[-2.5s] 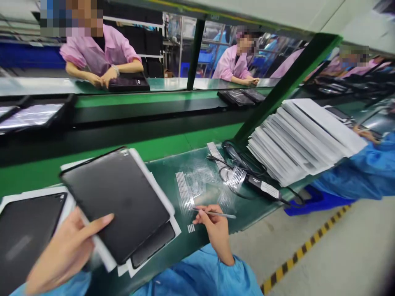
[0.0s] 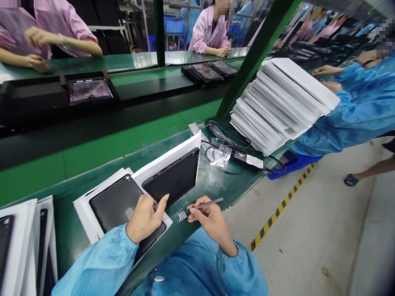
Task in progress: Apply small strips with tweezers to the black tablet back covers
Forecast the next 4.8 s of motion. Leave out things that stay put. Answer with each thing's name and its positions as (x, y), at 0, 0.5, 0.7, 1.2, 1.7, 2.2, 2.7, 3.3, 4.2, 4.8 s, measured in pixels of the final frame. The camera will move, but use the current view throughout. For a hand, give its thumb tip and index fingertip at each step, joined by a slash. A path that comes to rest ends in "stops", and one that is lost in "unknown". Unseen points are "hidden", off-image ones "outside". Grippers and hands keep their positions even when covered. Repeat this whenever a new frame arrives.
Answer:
metal tweezers: (206, 205) (208, 207) (207, 208) (207, 209) (208, 208) (206, 206) (223, 201) (213, 189) (211, 190) (205, 208)
left hand: (167, 197)/(164, 201) (167, 198)/(166, 203) (167, 197)/(168, 199) (168, 198)/(168, 200) (168, 198)/(168, 200) (167, 199)/(167, 199) (168, 199)/(165, 211) (170, 200)/(171, 201) (170, 200)/(170, 205) (170, 200)/(171, 201)
right hand: (191, 207)/(195, 209) (192, 209)/(197, 209) (192, 210)/(197, 210) (191, 211)/(196, 211) (192, 210)/(197, 211) (191, 208)/(195, 210) (209, 197)/(214, 198) (199, 185)/(204, 187) (196, 186)/(200, 188) (189, 211)/(197, 209)

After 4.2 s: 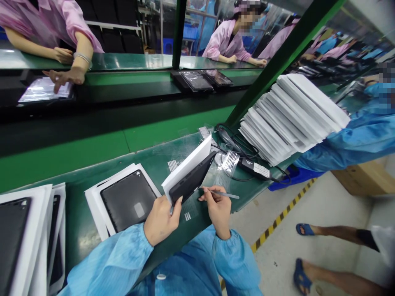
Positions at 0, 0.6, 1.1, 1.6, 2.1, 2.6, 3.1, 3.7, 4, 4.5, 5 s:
metal tweezers: (220, 193) (213, 211) (213, 211) (213, 212) (213, 213) hidden hidden (211, 203) (209, 202) stops
black tablet cover with white sleeve: (192, 175) (192, 175) (192, 175) (193, 175) (194, 175) hidden hidden (179, 173) (182, 174) stops
left hand: (182, 199)/(181, 204) (182, 199)/(182, 200) (182, 198)/(182, 202) (181, 199)/(184, 197) (180, 199)/(186, 196) unknown
right hand: (206, 188)/(209, 191) (198, 212)/(205, 210) (198, 212)/(204, 212) stops

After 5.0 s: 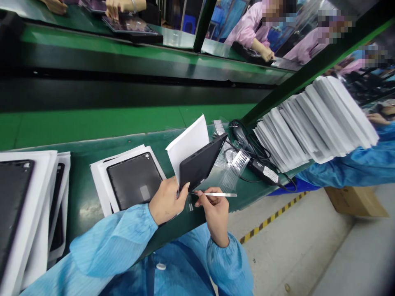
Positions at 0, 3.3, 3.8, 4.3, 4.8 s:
metal tweezers: (216, 194) (211, 195) (225, 203) (225, 207) (221, 207)
black tablet cover with white sleeve: (200, 164) (144, 171) stops
black tablet cover with white sleeve: (11, 206) hidden (220, 144) (238, 164) (240, 157)
right hand: (200, 190)/(206, 193) (200, 197)/(199, 196) (212, 201)/(210, 200) (210, 206)/(208, 207) (208, 205)/(207, 207)

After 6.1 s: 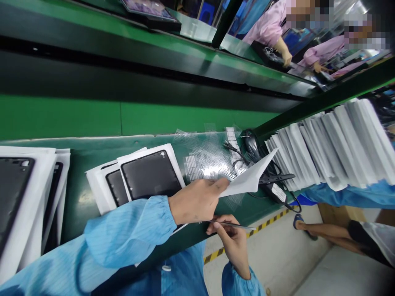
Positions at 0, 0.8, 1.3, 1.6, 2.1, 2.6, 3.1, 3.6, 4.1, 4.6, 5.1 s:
metal tweezers: (232, 224) (243, 225) (253, 213) (252, 212) (249, 211) (250, 214) (231, 228) stops
black tablet cover with white sleeve: (253, 178) (243, 170) (248, 176) (249, 176) (248, 176) (247, 177) (246, 178) (244, 177) stops
left hand: (213, 195)/(224, 193) (212, 188)/(222, 181) (214, 194)/(225, 193) (213, 195)/(222, 198) (213, 195)/(220, 199) (213, 195)/(219, 199) (213, 195)/(221, 196) (213, 194)/(221, 196) (214, 194)/(225, 191) (212, 195)/(217, 201) (211, 195)/(218, 198)
right hand: (215, 222)/(217, 224) (234, 221)/(235, 222) (238, 201)/(237, 202) (237, 200)/(235, 201) (235, 200)/(234, 201) (234, 203)/(234, 203) (212, 224)/(213, 224) stops

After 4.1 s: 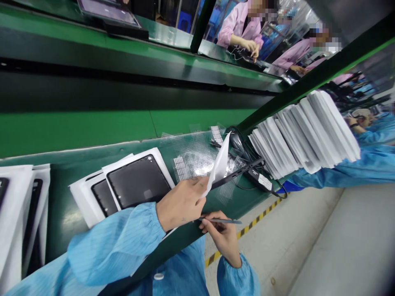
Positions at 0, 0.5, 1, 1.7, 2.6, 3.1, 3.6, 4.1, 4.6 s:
metal tweezers: (220, 220) (221, 221) (220, 222) (221, 223) hidden hidden (237, 218) (224, 211) (222, 210)
black tablet cover with white sleeve: (225, 171) (226, 170) (225, 171) (225, 171) (223, 174) (213, 170) (206, 173) (209, 174) (210, 173)
left hand: (202, 192)/(211, 187) (199, 192)/(204, 198) (199, 192)/(205, 195) (201, 191)/(207, 191) (201, 194)/(204, 190) (197, 190)/(196, 183) (195, 185)/(191, 186) (200, 189)/(188, 206) (200, 190)/(192, 203)

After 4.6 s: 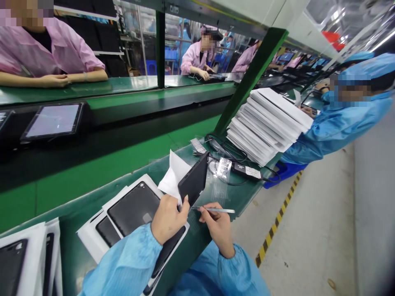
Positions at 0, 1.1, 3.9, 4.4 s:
black tablet cover with white sleeve: (11, 268) (11, 268) outside outside
left hand: (186, 198)/(182, 212) (183, 197)/(178, 212) outside outside

